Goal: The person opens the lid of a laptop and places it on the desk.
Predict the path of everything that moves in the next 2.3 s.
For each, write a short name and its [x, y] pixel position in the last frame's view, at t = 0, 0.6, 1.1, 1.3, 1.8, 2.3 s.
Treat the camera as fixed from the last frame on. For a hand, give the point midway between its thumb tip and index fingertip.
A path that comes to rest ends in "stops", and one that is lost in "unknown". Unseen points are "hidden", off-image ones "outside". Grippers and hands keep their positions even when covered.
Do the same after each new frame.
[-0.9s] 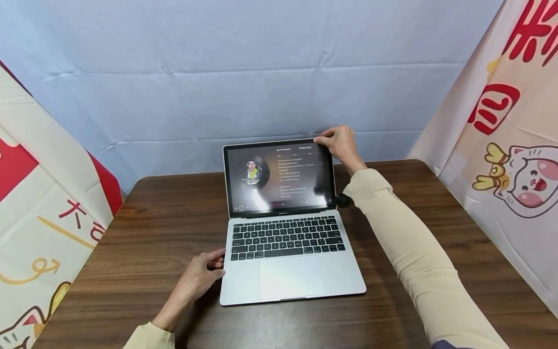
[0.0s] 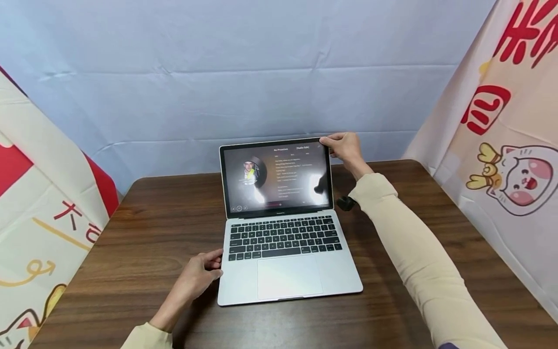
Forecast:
left hand: [229, 261] [229, 261] [229, 258] [226, 254] [210, 233] [200, 212]
right hand: [328, 140] [334, 144] [336, 148] [339, 150] [349, 151] [352, 155]

